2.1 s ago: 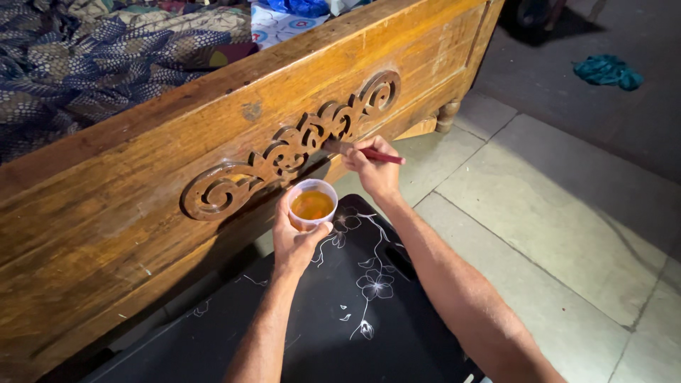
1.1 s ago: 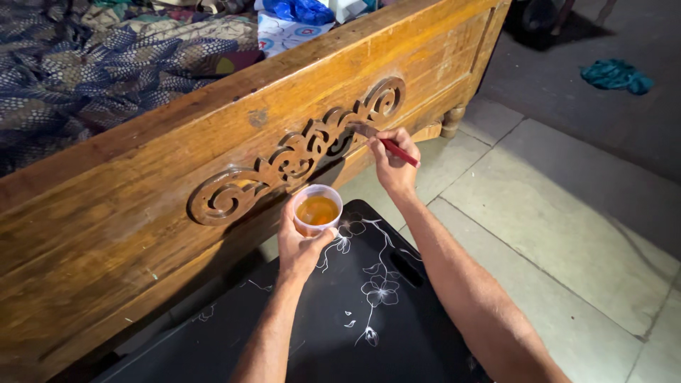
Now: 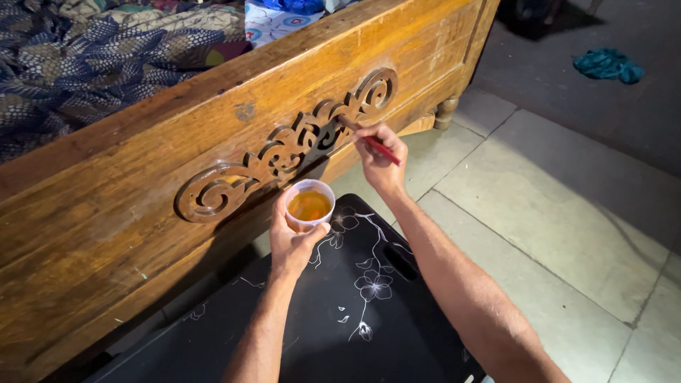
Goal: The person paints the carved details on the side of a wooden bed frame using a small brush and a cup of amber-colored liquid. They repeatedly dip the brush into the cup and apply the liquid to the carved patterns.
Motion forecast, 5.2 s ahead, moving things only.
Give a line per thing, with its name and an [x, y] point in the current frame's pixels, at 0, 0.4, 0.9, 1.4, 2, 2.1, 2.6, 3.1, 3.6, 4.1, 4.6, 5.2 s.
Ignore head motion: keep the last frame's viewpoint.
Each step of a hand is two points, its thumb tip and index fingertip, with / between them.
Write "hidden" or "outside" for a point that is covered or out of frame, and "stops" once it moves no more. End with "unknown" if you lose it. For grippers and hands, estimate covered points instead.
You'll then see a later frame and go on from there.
small red-handled paintbrush: [369, 140] [375, 136] [370, 152] [371, 150] [390, 139] [395, 135] [390, 140] [390, 113] [411, 83] [408, 77] [390, 95] [394, 57]
right hand: [357, 139]/[359, 136] [365, 139]/[366, 140] [357, 150]/[365, 149] [359, 153]/[367, 148] [378, 134]/[386, 133] [385, 128]/[394, 128] [380, 135]/[387, 136] [380, 112]/[388, 109] [395, 76]/[403, 79] [392, 72]/[401, 70] [376, 95]/[384, 90] [376, 63]/[378, 67]

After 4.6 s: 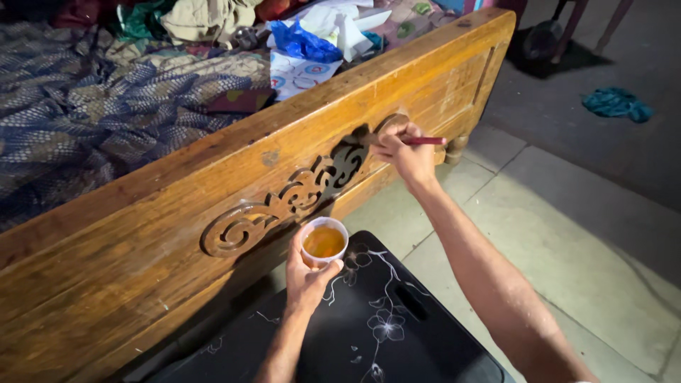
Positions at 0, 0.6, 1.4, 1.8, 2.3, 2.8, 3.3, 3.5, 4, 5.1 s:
small plastic cup of amber liquid: [323, 242] [325, 242] [325, 245] [324, 245] [325, 245] [326, 245] [346, 234] [366, 219] [377, 216] [379, 217]
small red-handled paintbrush: [402, 140] [406, 108] [391, 111] [391, 112] [374, 130] [380, 134] [407, 128] [417, 126] [428, 116] [417, 149]
left hand: [340, 261]/[313, 224] [341, 261]/[314, 226] [340, 264]/[317, 227] [340, 262]/[316, 224] [340, 263]/[316, 227] [339, 263]/[315, 225] [359, 255]/[331, 217] [380, 240]/[355, 204] [395, 230]/[366, 200] [397, 235]/[366, 203]
right hand: [389, 140]/[396, 136] [390, 113]/[391, 116] [381, 125]/[382, 126] [378, 128]/[379, 128] [367, 144]/[365, 139] [369, 145]/[369, 143] [397, 131]/[397, 130] [403, 128]/[406, 126] [417, 115]/[422, 110] [404, 149]/[411, 138]

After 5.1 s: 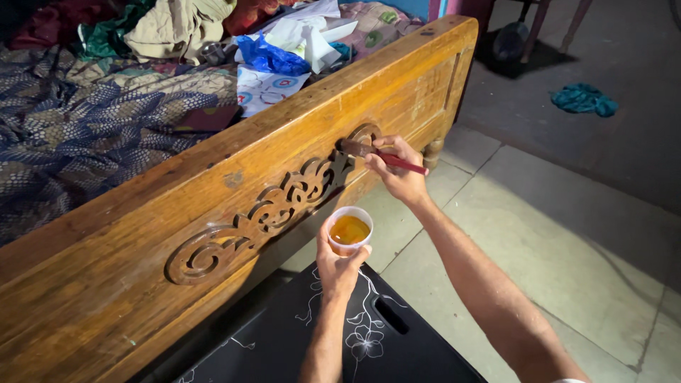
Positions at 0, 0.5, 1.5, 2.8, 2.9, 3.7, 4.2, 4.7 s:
small red-handled paintbrush: [384, 157] [416, 151] [406, 170] [409, 160] [418, 154] [378, 186] [403, 177] [376, 187]
right hand: [371, 158]/[378, 147] [407, 147]/[413, 145] [399, 164]/[405, 162] [399, 152]/[405, 151] [409, 147]/[416, 147] [367, 181]/[372, 177] [394, 171]/[400, 169] [370, 181]/[367, 176]

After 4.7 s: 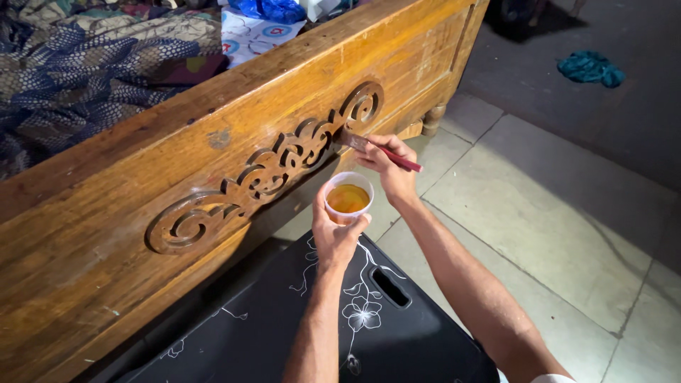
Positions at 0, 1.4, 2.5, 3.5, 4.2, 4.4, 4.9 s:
small red-handled paintbrush: [379, 152] [379, 164] [377, 162] [380, 179] [417, 177] [419, 170] [414, 144]
right hand: [372, 146]/[370, 140] [376, 159]/[374, 155] [374, 159]/[373, 154] [369, 184]/[367, 182] [407, 174]/[401, 169] [409, 169]/[402, 164] [410, 138]/[408, 132]

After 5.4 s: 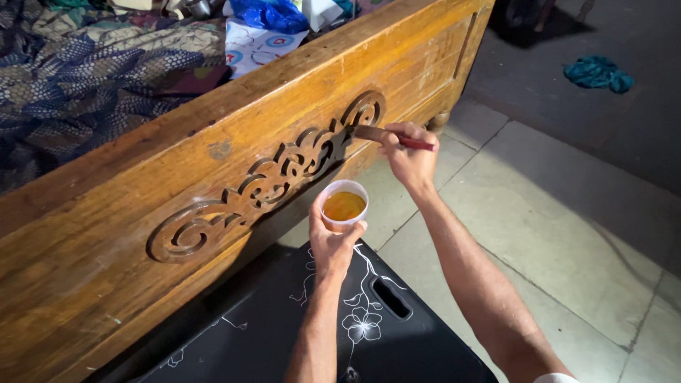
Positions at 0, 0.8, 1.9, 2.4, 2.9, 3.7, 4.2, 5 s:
small red-handled paintbrush: [392, 138] [418, 122] [406, 146] [410, 127] [393, 135] [409, 121] [414, 131] [412, 130]
right hand: [391, 137]/[387, 131] [413, 114]/[411, 115] [402, 139]/[400, 136] [404, 119]/[406, 113] [390, 131]/[385, 126] [402, 114]/[399, 117] [412, 124]/[410, 124] [406, 122]/[406, 118]

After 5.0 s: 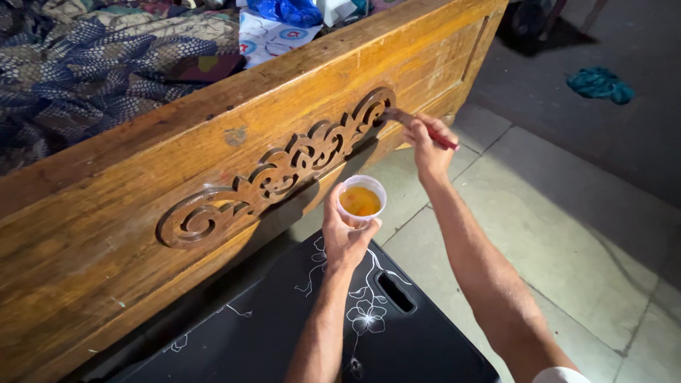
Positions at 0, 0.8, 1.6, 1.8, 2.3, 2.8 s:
small red-handled paintbrush: [421, 129] [399, 146] [399, 144] [394, 141] [394, 149] [392, 162]
right hand: [416, 121]/[416, 117] [395, 137]/[391, 132] [397, 132]/[391, 141] [385, 126]/[379, 140] [389, 138]/[385, 148] [383, 160]/[381, 154]

